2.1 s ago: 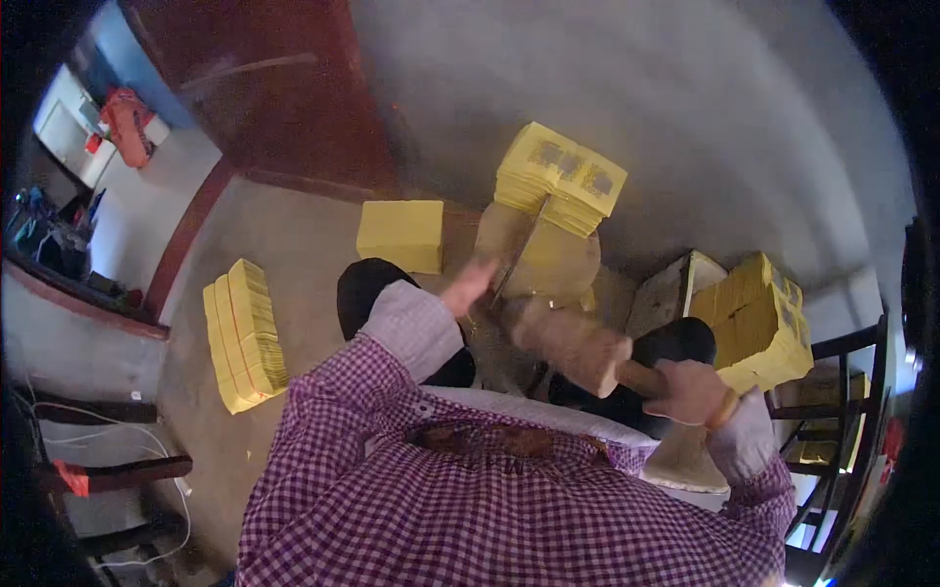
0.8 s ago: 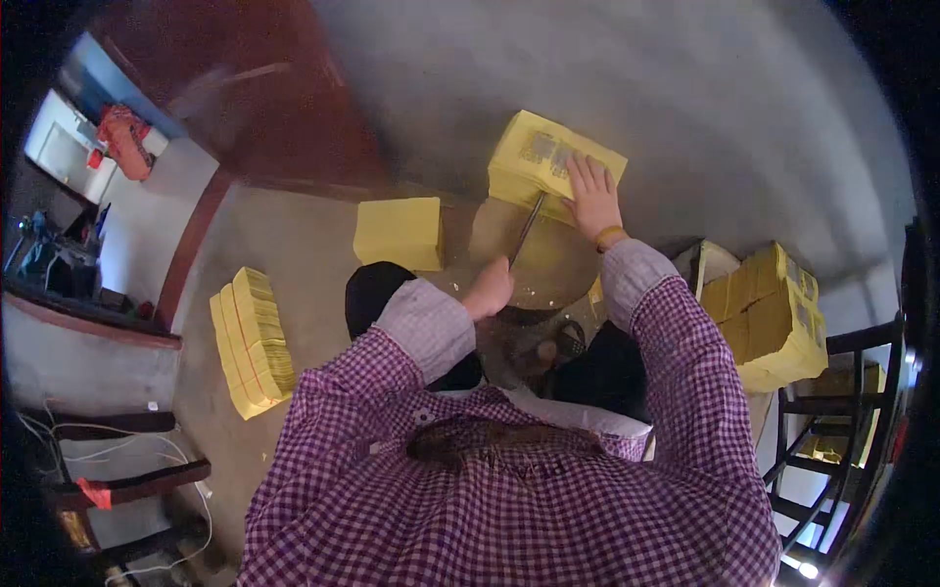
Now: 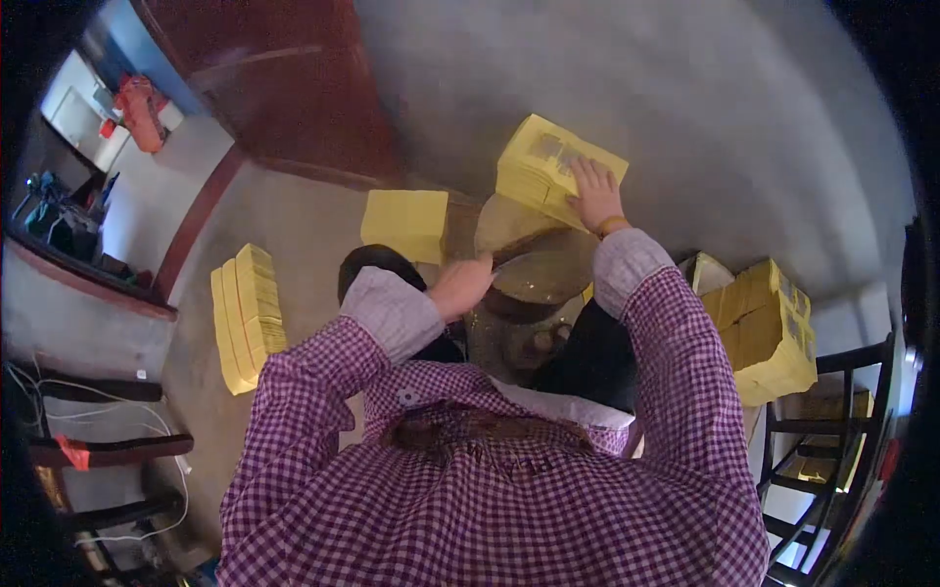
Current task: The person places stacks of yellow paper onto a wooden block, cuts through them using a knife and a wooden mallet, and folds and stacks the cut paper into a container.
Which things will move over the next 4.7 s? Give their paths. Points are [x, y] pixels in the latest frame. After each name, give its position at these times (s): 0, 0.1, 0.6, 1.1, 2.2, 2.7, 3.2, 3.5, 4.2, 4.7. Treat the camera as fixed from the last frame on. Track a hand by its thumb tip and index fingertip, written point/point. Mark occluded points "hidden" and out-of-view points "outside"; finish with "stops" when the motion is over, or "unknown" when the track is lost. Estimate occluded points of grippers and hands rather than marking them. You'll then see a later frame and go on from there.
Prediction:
cut stack of yellow paper: [558, 173] [558, 173] [559, 173] [561, 171] [534, 397] [530, 398] [529, 408] [530, 408] [522, 415] [522, 410]
left hand: [493, 267]/[480, 266] [496, 249]/[481, 250] [507, 187]/[501, 184] [526, 142]/[535, 163] [455, 353]/[459, 297] [441, 308]/[482, 310] [522, 382]/[524, 353] [530, 362]/[523, 339] [536, 383]/[523, 363] [530, 377]/[523, 360]
right hand: [567, 197]/[576, 160] [582, 170]/[602, 151] [601, 165]/[597, 183] [603, 177]/[584, 184] [625, 404]/[613, 366] [645, 384]/[597, 368] [633, 375]/[629, 382] [602, 354]/[605, 340] [557, 384]/[558, 376] [554, 378]/[558, 374]

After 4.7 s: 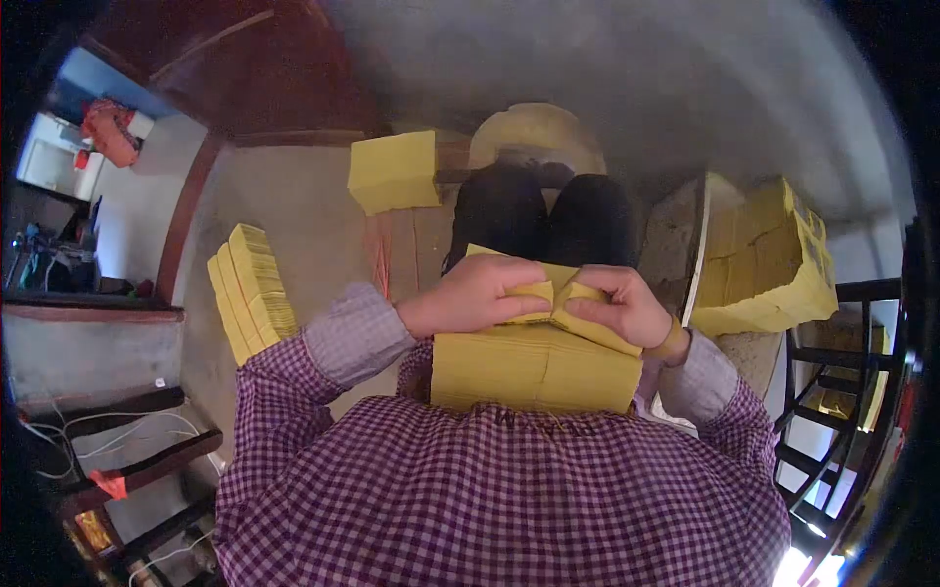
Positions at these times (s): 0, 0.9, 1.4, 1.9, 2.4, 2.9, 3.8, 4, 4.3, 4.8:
cut stack of yellow paper: [538, 349] [541, 350] [538, 351] [538, 350] [541, 343] [534, 343] [545, 334] [545, 341] [655, 301] [725, 343]
left hand: [542, 313]/[532, 294] [574, 275]/[605, 195] [548, 294]/[540, 281] [542, 294]/[540, 285] [514, 166]/[530, 167] [447, 240]/[461, 223] [458, 329]/[459, 302] [456, 326]/[453, 290] [624, 238]/[664, 178] [776, 310]/[791, 271]
right hand: [570, 311]/[574, 307] [574, 284]/[574, 249] [569, 306]/[566, 293] [573, 308]/[572, 304] [606, 179]/[594, 152] [580, 333]/[556, 259] [509, 282]/[501, 227] [518, 345]/[497, 260] [717, 261]/[708, 212] unknown

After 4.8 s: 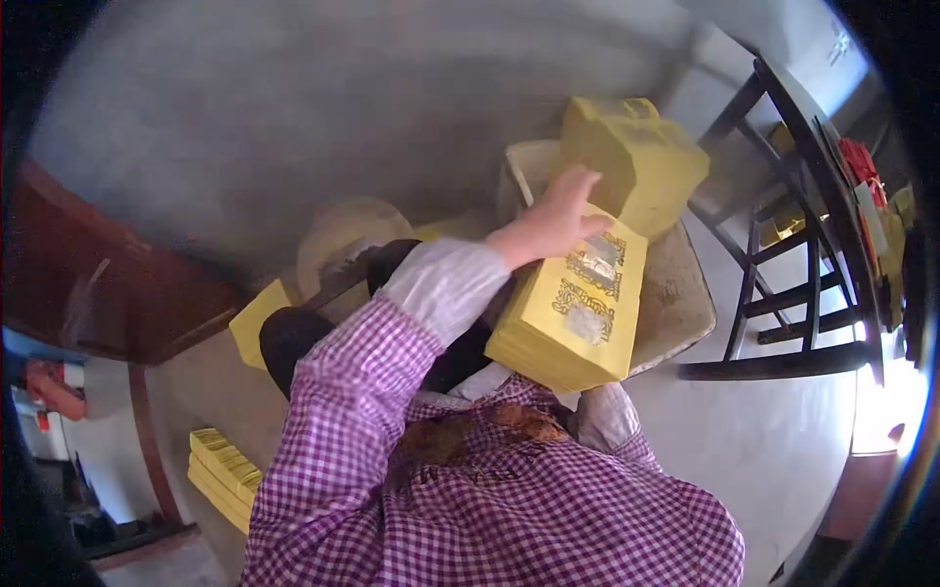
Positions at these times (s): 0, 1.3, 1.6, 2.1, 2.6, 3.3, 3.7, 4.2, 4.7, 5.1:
cut stack of yellow paper: [573, 301] hidden hidden hidden hidden [605, 284] stops
left hand: [604, 229]/[596, 181] [296, 329]/[299, 324] [297, 340]/[298, 329] [303, 339]/[301, 327] [303, 340]/[304, 326] [294, 351]/[296, 335] [272, 401]/[276, 403] [249, 331]/[262, 325] stops

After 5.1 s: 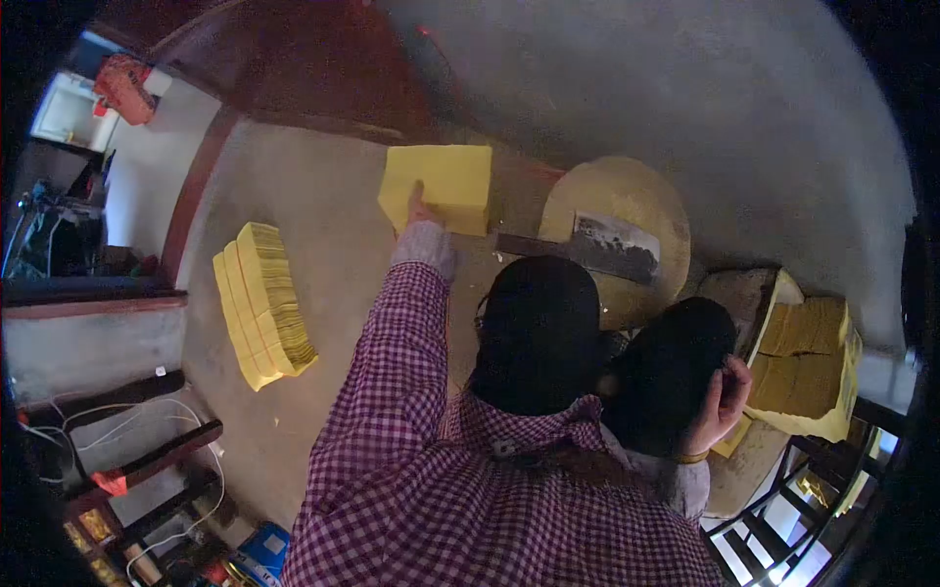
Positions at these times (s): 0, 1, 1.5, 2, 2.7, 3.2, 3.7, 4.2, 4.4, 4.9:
thick stack of yellow paper: [436, 188] [430, 169] [520, 183] [656, 207] [665, 247] [712, 180] [653, 202] [652, 191] [652, 193] [659, 188]
left hand: [419, 183]/[425, 176] [417, 171]/[428, 161] [400, 190]/[457, 185] [486, 183]/[493, 183] [638, 275]/[734, 185] [687, 180]/[625, 83] [592, 227]/[579, 167] [606, 224]/[605, 180] [618, 220]/[612, 180] [622, 183]/[602, 156]
right hand: [719, 378]/[727, 363] [714, 375]/[725, 361] [615, 314]/[650, 253] [729, 301]/[793, 227] [669, 268]/[675, 178] [790, 221]/[733, 190] [688, 277]/[692, 219] [674, 277]/[682, 222] [673, 270]/[684, 221] [700, 234]/[687, 209]

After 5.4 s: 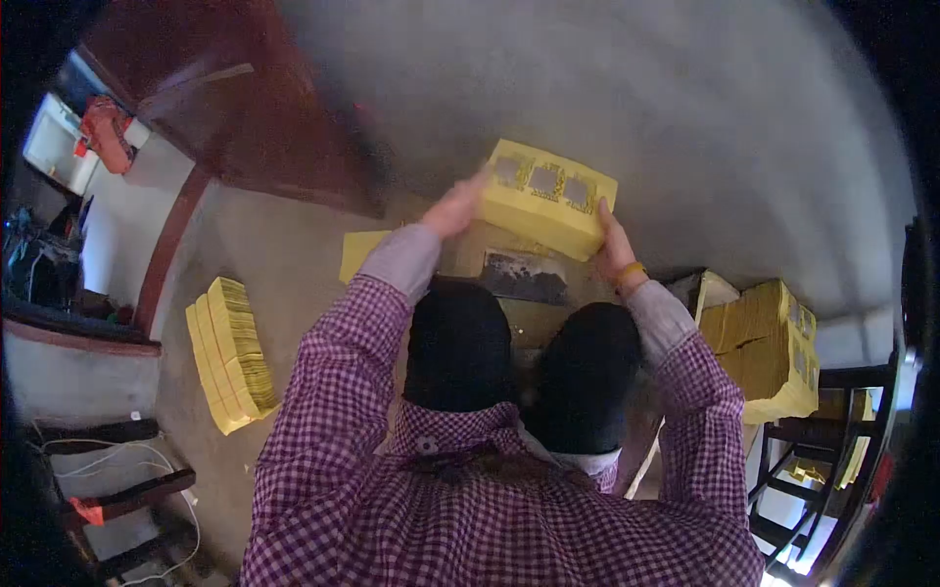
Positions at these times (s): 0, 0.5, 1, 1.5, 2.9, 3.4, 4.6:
thin stack of yellow paper: [363, 254] [363, 254] [363, 254] [376, 249] [484, 253] [514, 278] [553, 177]
left hand: [485, 167]/[509, 180] [492, 169]/[507, 185] [366, 276]/[366, 275] [405, 272]/[403, 243] [415, 208]/[437, 183] [465, 271]/[470, 244] [495, 158]/[492, 161]
right hand: [603, 202]/[580, 203] [597, 201]/[577, 202] [618, 257]/[611, 241] [602, 251]/[596, 242] [566, 277]/[557, 247] [550, 304]/[563, 276] [610, 200]/[607, 190]

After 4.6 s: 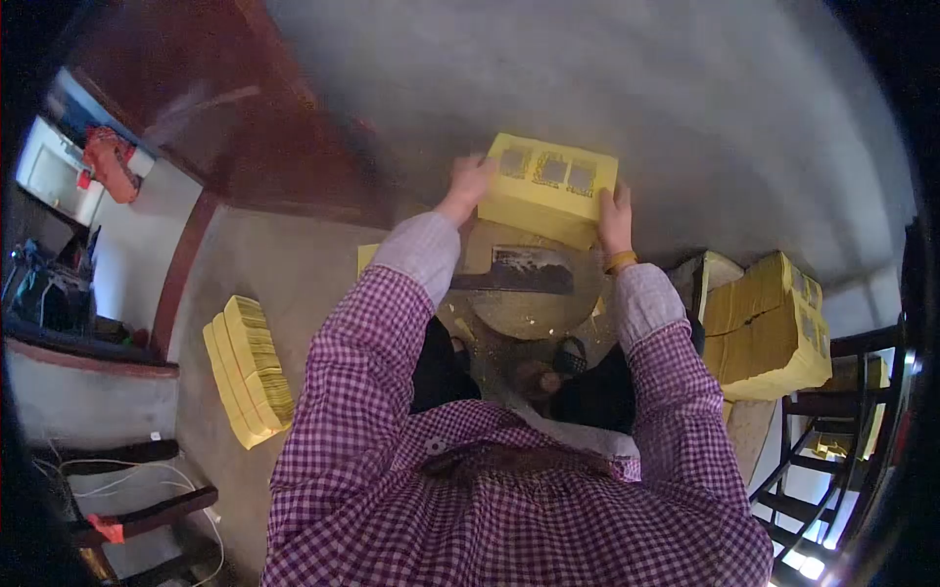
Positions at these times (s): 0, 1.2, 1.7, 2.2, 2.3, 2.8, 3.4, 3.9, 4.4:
wooden mallet: [542, 383] [542, 383] [542, 383] [542, 383] [542, 383] [542, 383] [533, 383] [544, 412] [748, 151]
metal cleaver knife: [521, 271] [527, 283] [525, 226] [533, 220] stops
left hand: [493, 159]/[491, 163] [493, 312]/[485, 282] [506, 278]/[499, 264] [509, 282]/[502, 254] [509, 279]/[501, 256] [507, 270]/[498, 252] [503, 275]/[495, 276] [511, 275]/[501, 277] [511, 271]/[504, 273]
right hand: [605, 188]/[602, 180] [561, 207]/[577, 178] [561, 213]/[576, 184] [561, 214]/[574, 187] [562, 215]/[574, 187] [561, 215]/[574, 186] [528, 398]/[541, 376] [547, 432]/[545, 429] [643, 247]/[670, 222]

